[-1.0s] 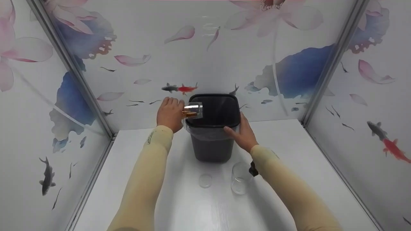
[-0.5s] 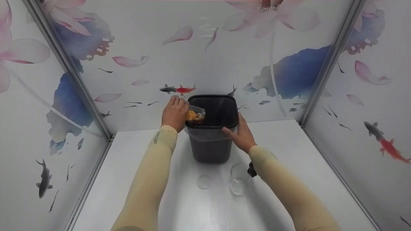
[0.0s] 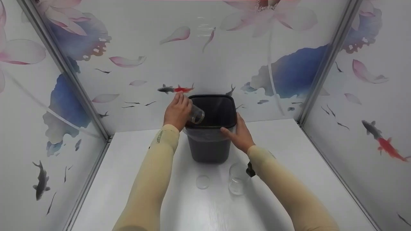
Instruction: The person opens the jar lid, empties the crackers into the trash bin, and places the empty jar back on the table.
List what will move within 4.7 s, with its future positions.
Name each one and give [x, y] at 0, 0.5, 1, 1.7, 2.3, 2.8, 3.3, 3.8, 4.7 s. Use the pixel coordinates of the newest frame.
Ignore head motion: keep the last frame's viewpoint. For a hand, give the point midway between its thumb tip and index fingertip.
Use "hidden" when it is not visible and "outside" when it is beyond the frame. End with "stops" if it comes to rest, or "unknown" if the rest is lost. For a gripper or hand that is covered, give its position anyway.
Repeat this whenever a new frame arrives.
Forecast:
clear plastic jar: [194, 113] [193, 113] [189, 109] [166, 128] [176, 176] [182, 181] stops
left hand: [190, 105] [188, 105] [182, 106] [170, 132] [183, 181] [188, 186] stops

